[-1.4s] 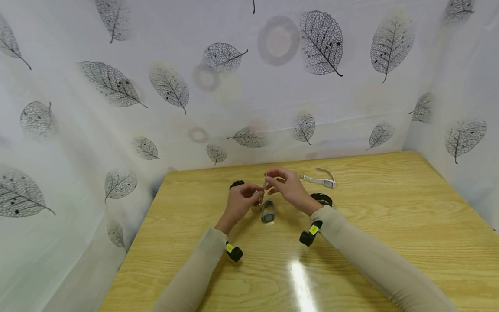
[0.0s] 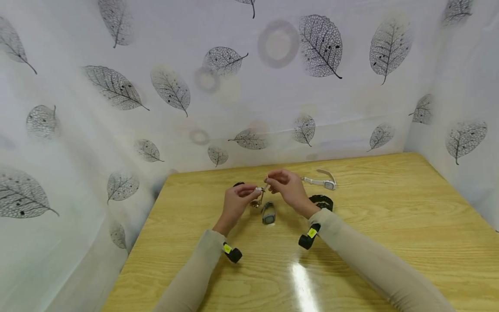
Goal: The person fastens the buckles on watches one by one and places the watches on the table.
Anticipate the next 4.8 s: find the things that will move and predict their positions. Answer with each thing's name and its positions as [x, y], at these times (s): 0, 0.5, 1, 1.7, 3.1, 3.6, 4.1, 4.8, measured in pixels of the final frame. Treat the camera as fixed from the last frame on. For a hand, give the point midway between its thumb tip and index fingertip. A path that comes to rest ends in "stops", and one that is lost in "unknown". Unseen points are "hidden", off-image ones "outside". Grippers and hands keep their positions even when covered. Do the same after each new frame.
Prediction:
right hand: [267, 178] [265, 183] [262, 189] [259, 192] [260, 192] [262, 191] [260, 194] [261, 190]

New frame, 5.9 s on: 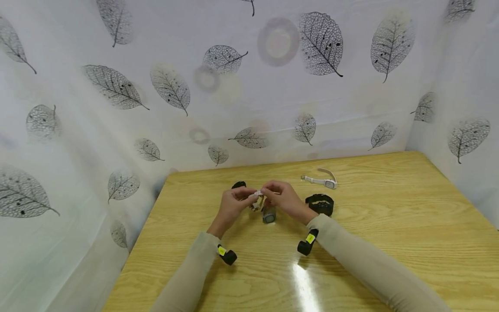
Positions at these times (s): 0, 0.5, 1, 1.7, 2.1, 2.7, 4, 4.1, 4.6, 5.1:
pale strap watch with metallic case: [257, 201] [258, 202] [254, 195] [255, 191] [258, 191] [263, 186] [268, 183] stops
left hand: [257, 194] [258, 195] [251, 185] [250, 181] [255, 191] [259, 185] [265, 183] stops
right hand: [260, 192] [260, 193] [260, 184] [260, 189] [263, 187] [266, 182] [270, 180] stops

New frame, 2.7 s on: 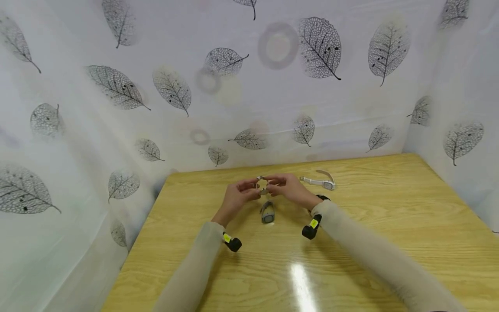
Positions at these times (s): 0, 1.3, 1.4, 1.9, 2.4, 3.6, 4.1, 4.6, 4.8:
left hand: [258, 186] [265, 184] [265, 184] [265, 185] [266, 185] [273, 169] [288, 167] [294, 169] [297, 165]
right hand: [266, 183] [269, 181] [270, 181] [270, 181] [270, 182] [285, 164] [311, 160] [321, 163] [322, 162]

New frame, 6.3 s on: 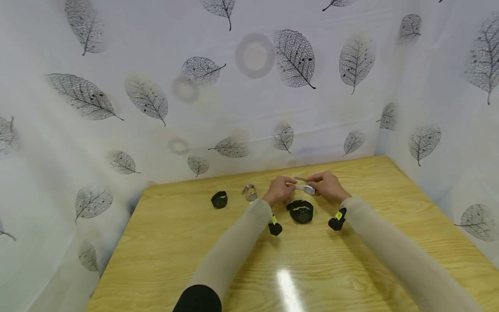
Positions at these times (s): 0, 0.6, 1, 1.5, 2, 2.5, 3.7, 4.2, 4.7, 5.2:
white strap watch with square face: [308, 188] [306, 191] [305, 191] [302, 186] [299, 182] [296, 182] stops
left hand: [297, 185] [296, 189] [296, 190] [293, 184] [293, 173] [288, 170] [285, 172] [284, 168] [286, 168] [288, 172]
right hand: [308, 182] [309, 184] [308, 183] [305, 176] [303, 168] [301, 166] [302, 168] [299, 173] stops

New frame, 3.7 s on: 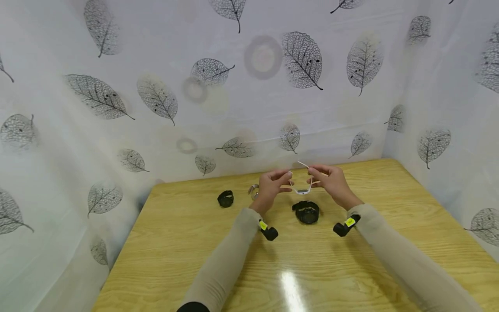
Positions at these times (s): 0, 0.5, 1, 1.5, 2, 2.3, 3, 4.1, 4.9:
white strap watch with square face: [302, 186] [300, 184] [300, 184] [300, 185] [300, 187] [299, 188] [298, 189] [297, 192] [294, 194]
left hand: [292, 172] [290, 169] [292, 168] [294, 172] [294, 174] [293, 172] [294, 179] [294, 183] [298, 184]
right hand: [308, 169] [305, 174] [303, 173] [301, 174] [299, 176] [299, 179] [297, 180] [294, 184] [285, 179]

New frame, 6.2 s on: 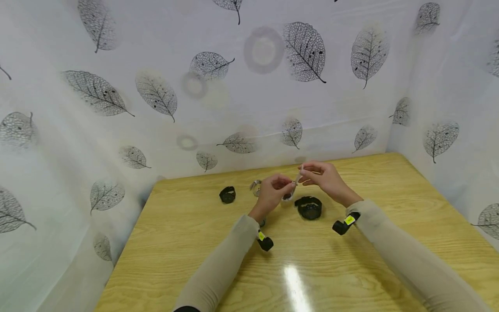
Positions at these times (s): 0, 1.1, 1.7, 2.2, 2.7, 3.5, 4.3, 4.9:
white strap watch with square face: [292, 190] [291, 191] [290, 194] [289, 194] [286, 188] [287, 190] [282, 191] [281, 192]
right hand: [300, 171] [295, 173] [294, 175] [294, 175] [294, 171] [290, 174] [290, 177] [291, 184]

